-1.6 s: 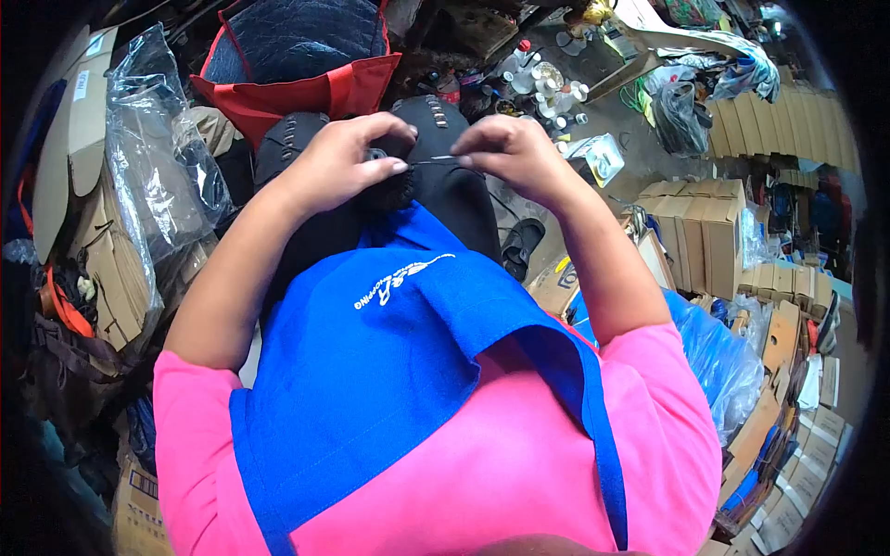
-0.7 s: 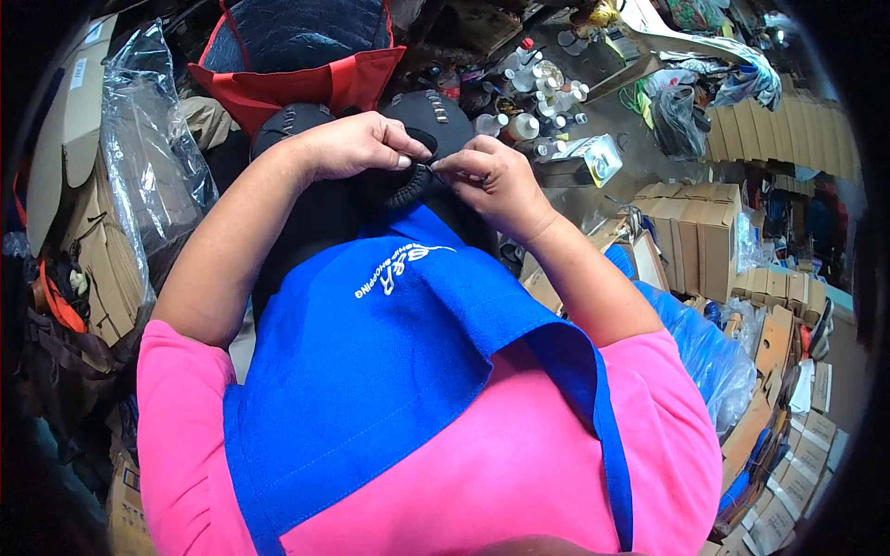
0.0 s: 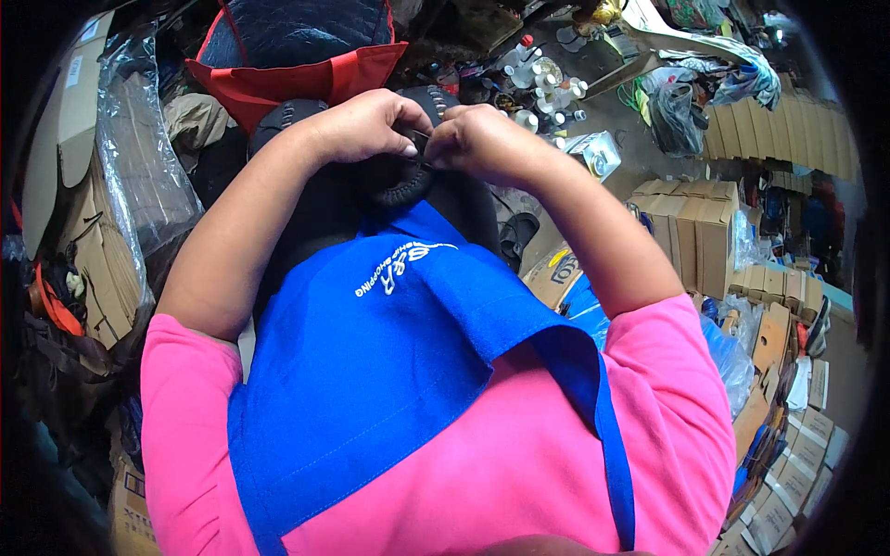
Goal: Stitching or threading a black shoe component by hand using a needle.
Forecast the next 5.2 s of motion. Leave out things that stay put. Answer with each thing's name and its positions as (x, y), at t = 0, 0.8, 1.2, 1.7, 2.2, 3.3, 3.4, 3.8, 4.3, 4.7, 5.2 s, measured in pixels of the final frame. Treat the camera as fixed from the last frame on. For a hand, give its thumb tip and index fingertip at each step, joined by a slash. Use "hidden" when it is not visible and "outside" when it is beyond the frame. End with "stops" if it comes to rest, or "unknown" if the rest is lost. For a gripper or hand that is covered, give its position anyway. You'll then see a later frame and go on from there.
needle with black thread: (421, 136) hidden hidden hidden hidden (437, 161) (436, 162) (437, 156) (438, 155) (430, 159) (422, 156)
needle with black thread: hidden (353, 162) hidden hidden hidden hidden hidden hidden hidden hidden (397, 168)
left hand: (414, 156)/(426, 141) (334, 182)/(339, 154) (286, 74)/(281, 121) (225, 109)/(229, 72) (429, 153)/(426, 146) (415, 153)/(427, 150) (414, 152)/(428, 149) (421, 152)/(428, 152) (415, 157)/(431, 151) (412, 163)/(424, 153) (364, 170)/(382, 157)
right hand: (444, 167)/(435, 160) (673, 137)/(652, 129) (525, 202)/(538, 211) (559, 163)/(557, 153) (444, 178)/(454, 170) (467, 173)/(453, 162) (464, 181)/(451, 166) (465, 173)/(449, 159) (463, 164)/(445, 158) (442, 172)/(436, 159) (462, 193)/(437, 166)

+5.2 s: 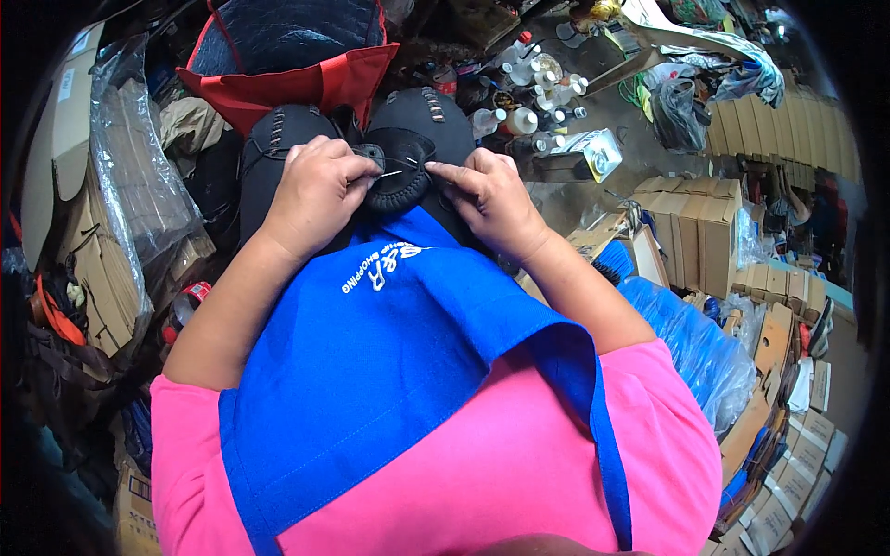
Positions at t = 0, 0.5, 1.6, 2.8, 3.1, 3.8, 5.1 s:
needle with black thread: (414, 161) (419, 167) (429, 163) (450, 163) (450, 163) hidden (424, 141)
needle with black thread: (389, 174) (403, 164) (402, 161) hidden hidden (276, 146) hidden
left hand: (356, 176)/(374, 162) (371, 169)/(393, 158) (390, 177)/(397, 154) (395, 168)/(398, 160) (397, 169)/(396, 162) (244, 155)/(255, 133) (404, 161)/(405, 154)
right hand: (457, 197)/(431, 171) (453, 170)/(432, 164) (440, 174)/(424, 153) (504, 170)/(501, 171) (461, 152)/(464, 141) (542, 74)/(521, 79) (447, 141)/(438, 133)

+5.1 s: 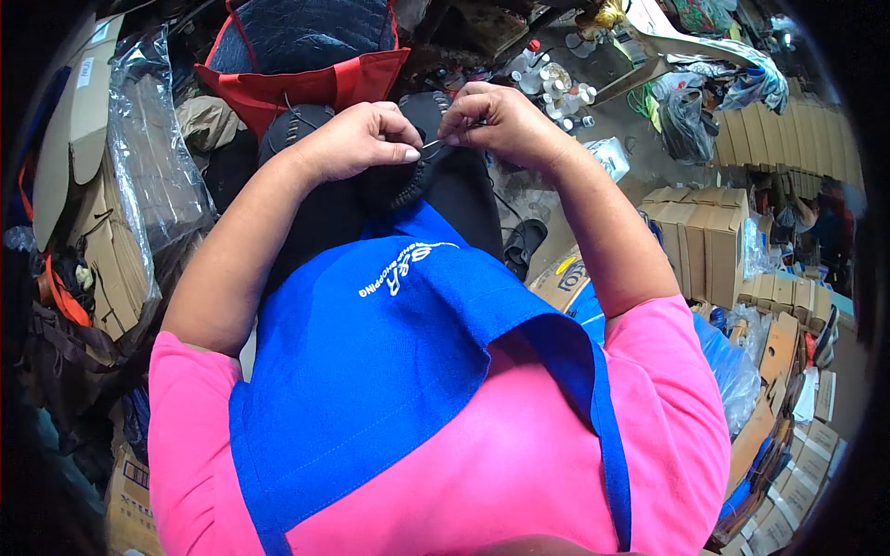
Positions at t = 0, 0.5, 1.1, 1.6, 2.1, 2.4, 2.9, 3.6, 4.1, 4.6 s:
black leather shoe upper: (396, 178) (396, 180) (398, 187) (401, 176) (396, 166) (396, 166) (396, 166) (394, 164) (411, 161) (409, 165)
needle with black thread: (432, 143) (428, 163) (428, 166) (442, 154) hidden hidden hidden hidden hidden hidden
left hand: (412, 160)/(414, 154) (418, 158)/(425, 155) (409, 172)/(431, 160) (406, 157)/(421, 147) (352, 190)/(358, 159) (255, 92)/(300, 94) (238, 118)/(247, 124) (179, 167)/(190, 140) (385, 205)/(392, 181) (395, 218)/(392, 198)
right hand: (454, 141)/(446, 134) (443, 172)/(439, 163) (459, 174)/(445, 170) (455, 160)/(449, 148) (510, 145)/(501, 152) (570, 166)/(560, 160) (569, 181)/(549, 191) (419, 158)/(437, 146) (452, 167)/(470, 172) (428, 148)/(441, 149)

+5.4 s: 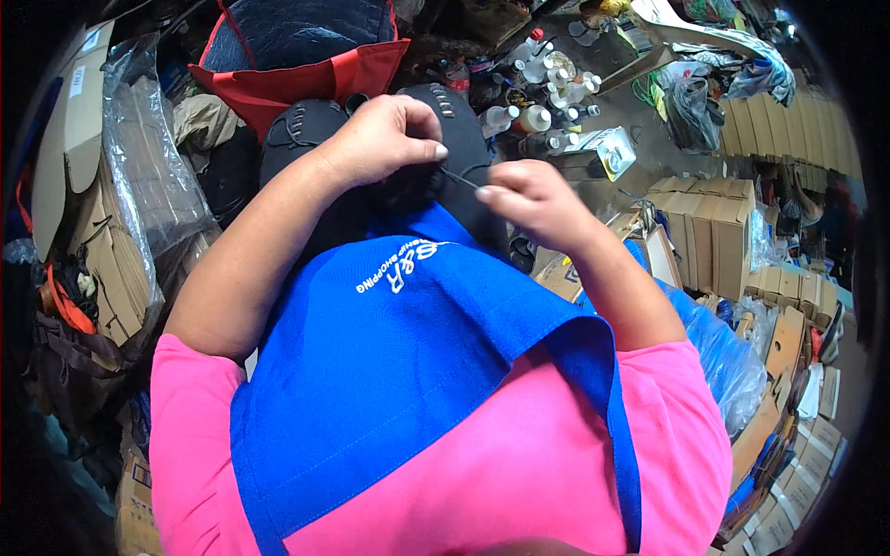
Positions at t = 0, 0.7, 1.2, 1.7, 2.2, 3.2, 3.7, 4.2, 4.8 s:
left hand: (443, 157)/(432, 150) (416, 156)/(438, 151) (416, 151)/(438, 150) (430, 155)/(442, 147) (426, 161)/(441, 151) (393, 165)/(405, 153) (404, 166)/(415, 155) (405, 168)/(411, 152) (384, 167)/(382, 157)
right hand: (489, 194)/(515, 208) (482, 177)/(463, 162) (472, 177)/(456, 158) (480, 161)/(461, 150) (460, 168)/(448, 158) (469, 165)/(448, 159) (466, 168)/(442, 155) (456, 171)/(441, 153) (466, 153)/(472, 151)

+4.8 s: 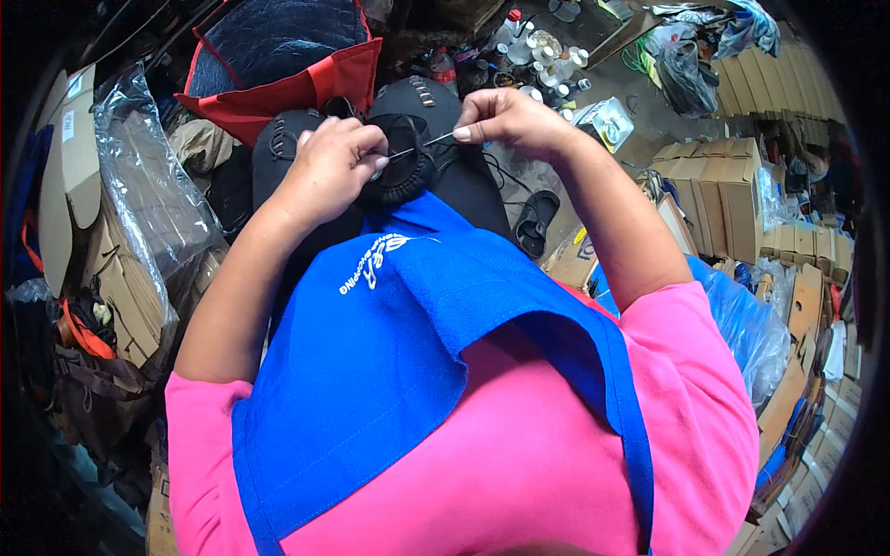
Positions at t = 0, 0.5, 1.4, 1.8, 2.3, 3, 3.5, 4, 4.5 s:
black leather shoe upper: (399, 157) (409, 164) (374, 164) (374, 164) (374, 164) (392, 173) (392, 179) (390, 181) (399, 177)
needle with black thread: (439, 138) hidden hidden hidden hidden (430, 145) (427, 153) (423, 155) hidden
needle with black thread: (400, 153) (372, 151) (309, 151) hidden hidden hidden hidden hidden hidden
left hand: (376, 163)/(372, 154) (406, 153)/(404, 145) (287, 166)/(289, 160) (358, 188)/(348, 190) (202, 203)/(193, 173) (417, 145)/(419, 143) (408, 159)/(426, 147) (407, 164)/(433, 151) (407, 165)/(407, 152)
right hand: (455, 140)/(461, 137) (482, 102)/(488, 98) (579, 51)/(563, 54) (503, 145)/(500, 147) (590, 172)/(571, 162) (448, 141)/(437, 131) (451, 165)/(440, 152) (462, 159)/(441, 152) (425, 150)/(424, 142)

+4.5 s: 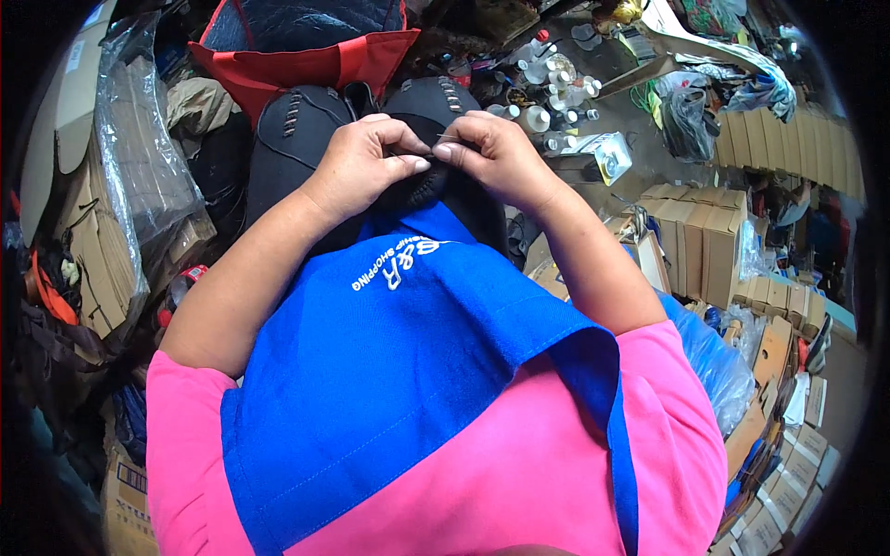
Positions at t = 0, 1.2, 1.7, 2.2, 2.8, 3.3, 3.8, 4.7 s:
black leather shoe upper: (413, 178) (413, 178) (407, 180) (404, 177) (405, 162) (405, 162) (405, 162) (409, 154)
left hand: (419, 166)/(420, 152) (434, 157)/(438, 156) (424, 163)/(439, 156) (420, 154)/(439, 141) (390, 128)/(393, 104) (369, 94)/(413, 140) (203, 133)/(213, 106) (389, 202)/(397, 187)
right hand: (440, 154)/(439, 146) (470, 164)/(463, 152) (464, 176)/(458, 160) (457, 164)/(451, 163) (458, 139)/(451, 139) (526, 75)/(509, 93) (564, 160)/(564, 131) (454, 119)/(482, 132)

